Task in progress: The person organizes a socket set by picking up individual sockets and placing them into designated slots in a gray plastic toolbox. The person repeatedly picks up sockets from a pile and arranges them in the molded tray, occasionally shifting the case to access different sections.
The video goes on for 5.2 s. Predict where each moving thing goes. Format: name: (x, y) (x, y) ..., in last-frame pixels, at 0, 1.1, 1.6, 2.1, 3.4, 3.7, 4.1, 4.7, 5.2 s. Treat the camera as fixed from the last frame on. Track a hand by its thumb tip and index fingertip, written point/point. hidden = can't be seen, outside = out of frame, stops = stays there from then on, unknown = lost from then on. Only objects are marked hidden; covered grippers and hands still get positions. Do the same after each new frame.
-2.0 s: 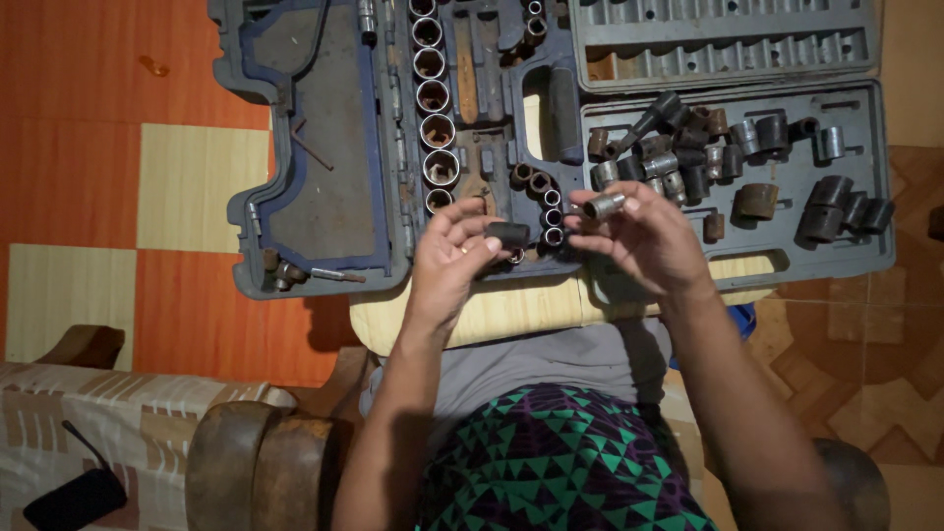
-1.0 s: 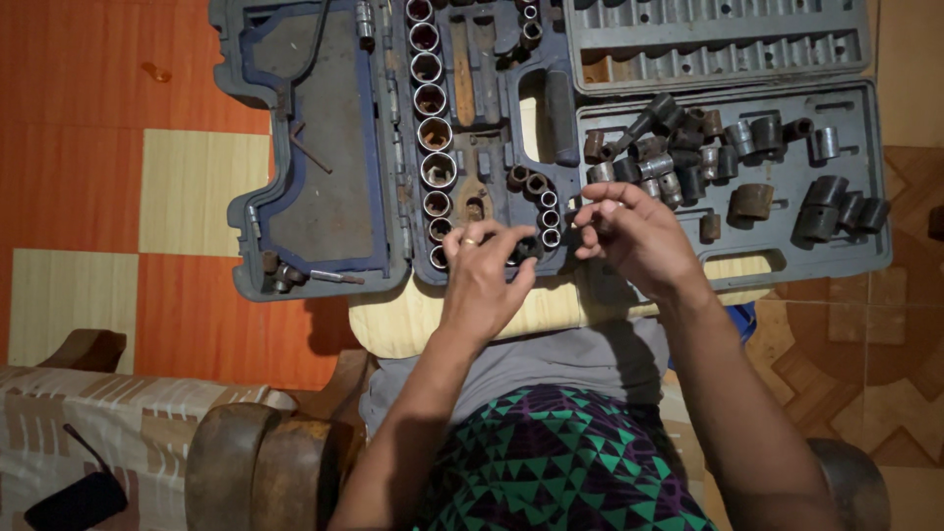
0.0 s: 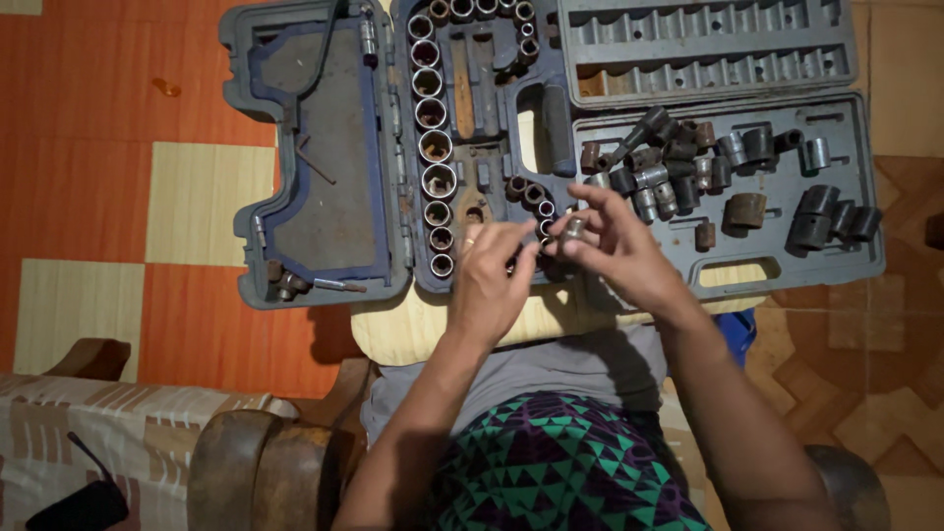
tarnished silver socket: (574, 229) (477, 190) (489, 76) hidden (503, 69) stops
small rusty socket: (274, 271) (274, 271) (274, 271) (274, 271) (274, 271) (274, 271) (274, 270) (272, 268) (376, 239)
left hand: (533, 248)/(531, 221) (486, 216)/(480, 186) (501, 83)/(495, 56) (515, 68)/(517, 45) (498, 82)/(495, 60) (445, 163)/(439, 140) (285, 267)/(265, 252) (284, 264)/(263, 262) (361, 239)/(362, 219)
right hand: (572, 247)/(570, 192) (548, 187)/(544, 170) (548, 177)/(546, 160) (549, 171)/(548, 153) (551, 169)/(546, 152) (542, 163)/(543, 150) (548, 158)/(543, 146) (550, 174)/(546, 156) (579, 165)/(565, 135)

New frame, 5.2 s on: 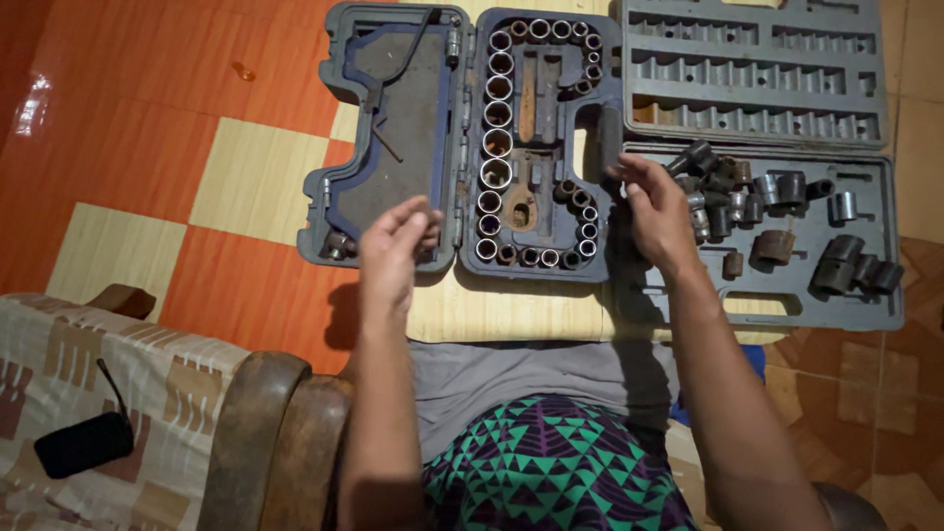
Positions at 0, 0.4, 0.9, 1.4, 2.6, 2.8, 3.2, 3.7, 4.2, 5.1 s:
small rusty socket: (429, 224) (509, 217) (519, 211) stops
thin metal extension bar: (388, 251) (388, 251) (388, 251) (388, 251) (382, 254) (388, 250) (434, 249) (535, 256) (578, 196) (574, 209)
left hand: (423, 219)/(425, 202) (514, 225)/(511, 208) (520, 221)/(522, 198) (520, 217)/(512, 198) (375, 259)/(369, 254) (377, 256)/(370, 254) (425, 250)/(422, 245) (519, 266)/(516, 256) (495, 254)/(493, 240) (466, 249)/(464, 232)
right hand: (631, 186)/(621, 157) (626, 188)/(621, 159) (625, 187)/(621, 158) (624, 188)/(620, 161) (522, 236)/(514, 219) (523, 247)/(507, 224) (494, 284)/(484, 265) (561, 250)/(551, 245) (598, 196)/(592, 186) (590, 204)/(590, 200)

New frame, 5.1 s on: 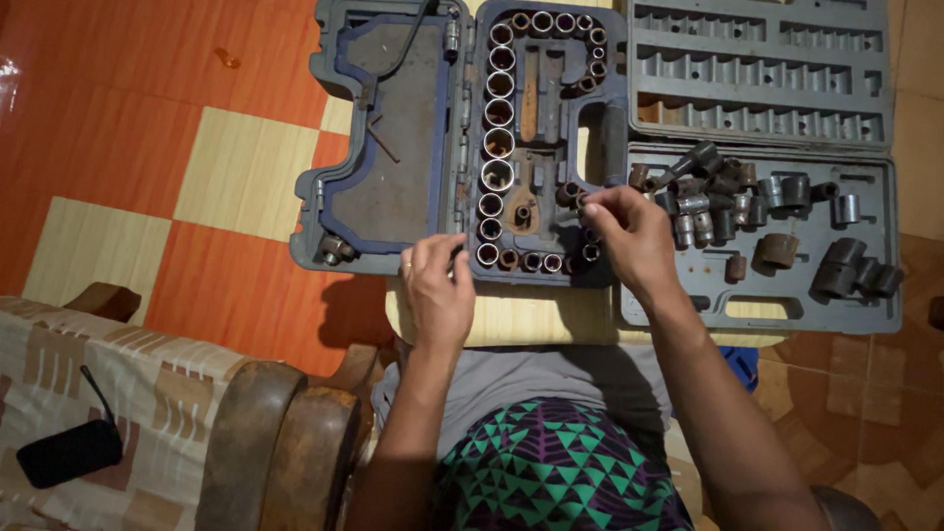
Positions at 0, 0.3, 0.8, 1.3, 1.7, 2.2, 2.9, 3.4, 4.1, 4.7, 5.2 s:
thin metal extension bar: (575, 214) (542, 221) (532, 155) (532, 117) stops
small silver bit adapter: (319, 195) (319, 195) (319, 195) (319, 195) (319, 195) (319, 195) (328, 185) (495, 208) (521, 212) (514, 205) (513, 183)
left hand: (465, 253)/(464, 236) (522, 242)/(517, 214) (526, 164)/(524, 154) (524, 121)/(519, 100) (508, 118)/(499, 90) (358, 204)/(346, 189) (342, 177)/(332, 178) (502, 215)/(500, 197) (520, 225)/(523, 201) (520, 204)/(514, 190) (507, 168)/(506, 160)
right hand: (591, 209)/(591, 205) (575, 222)/(567, 217) (612, 179)/(611, 162) (615, 181)/(610, 157) (615, 181)/(608, 157) (612, 177)/(605, 158) (612, 180)/(605, 159) (614, 181)/(605, 158) (614, 180)/(605, 157) (604, 182)/(601, 161) (605, 182)/(601, 162)

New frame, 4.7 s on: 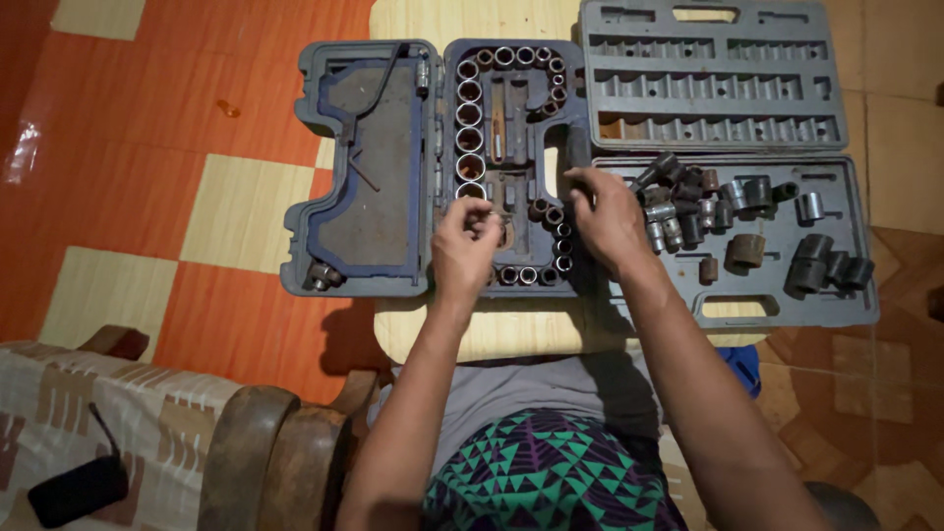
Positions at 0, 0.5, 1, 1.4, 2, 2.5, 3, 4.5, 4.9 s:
small silver bit adapter: (488, 221) (488, 200) (488, 127) (492, 128) stops
chrome universal joint: (422, 75) (422, 75) (422, 75) (422, 75) (422, 75) (422, 75) (422, 75) (422, 75) (413, 56)
left hand: (494, 220)/(488, 207) (482, 187)/(481, 178) (488, 136)/(477, 109) (504, 146)/(483, 84) (487, 155)/(480, 133) (344, 256)/(316, 242) (337, 272)/(318, 278) (421, 88)/(398, 80) (412, 74)/(404, 73)
right hand: (575, 193)/(570, 173) (576, 193)/(570, 174) (577, 194)/(572, 173) (577, 189)/(570, 169) (573, 188)/(568, 169) (576, 184)/(570, 162) (567, 181)/(568, 159) (544, 167)/(544, 138) (550, 164)/(551, 137)

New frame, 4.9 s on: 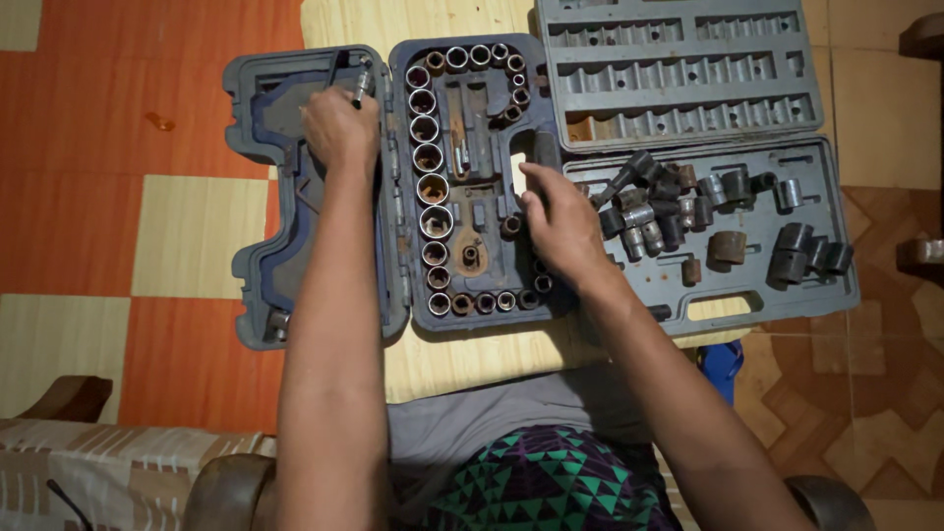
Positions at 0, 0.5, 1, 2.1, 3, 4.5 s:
chrome universal joint: (361, 86) (467, 183) (523, 267) (487, 215) (474, 106) (474, 106)
left hand: (363, 99)/(354, 98) (470, 186)/(462, 178) (518, 280)/(507, 263) (494, 231)/(477, 186) (474, 130)/(463, 95) (324, 225)/(300, 230)
right hand: (528, 197)/(526, 166) (575, 195)/(568, 176) (538, 263)/(525, 241) (557, 204)/(552, 179) (557, 202)/(552, 174) (547, 218)/(546, 183)

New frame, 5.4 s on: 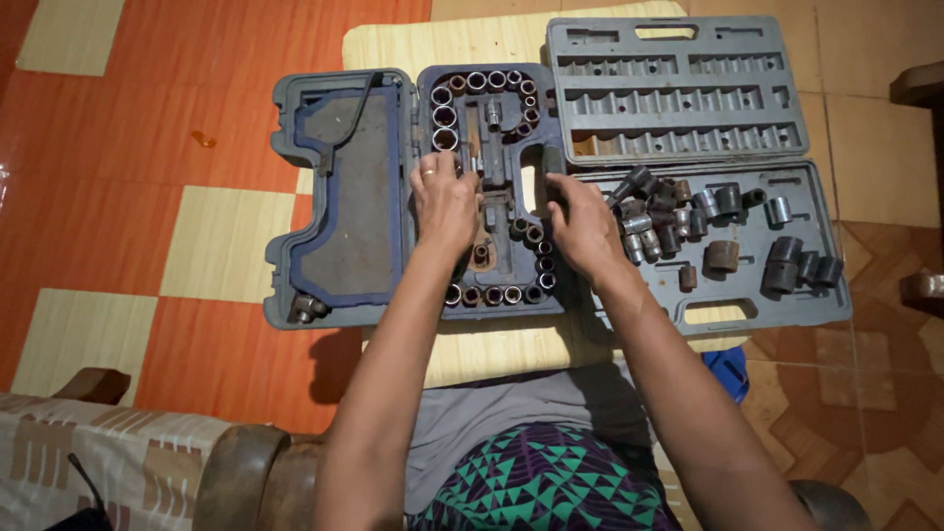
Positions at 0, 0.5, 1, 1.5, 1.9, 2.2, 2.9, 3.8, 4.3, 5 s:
rusty hex key: (493, 187) (494, 190) (496, 187) (473, 191) stops
black bent wrench handle: (358, 114) (358, 114) (358, 114) (358, 114) (358, 114) (358, 114) (358, 114) (346, 108) (349, 125) (474, 199)
left hand: (479, 196)/(475, 184) (470, 183)/(468, 183) (475, 184)/(472, 184) (455, 240)/(451, 225) (312, 295)/(293, 282) (307, 310)/(290, 306) (315, 308)/(274, 294) (323, 192)/(303, 182) (313, 169)/(309, 174) (437, 250)/(438, 256)
right hand: (552, 206)/(552, 175) (552, 207)/(550, 175) (527, 211)/(509, 196) (517, 206)/(505, 193) (520, 217)/(510, 178) (533, 214)/(510, 177) (535, 215)/(512, 177) stops

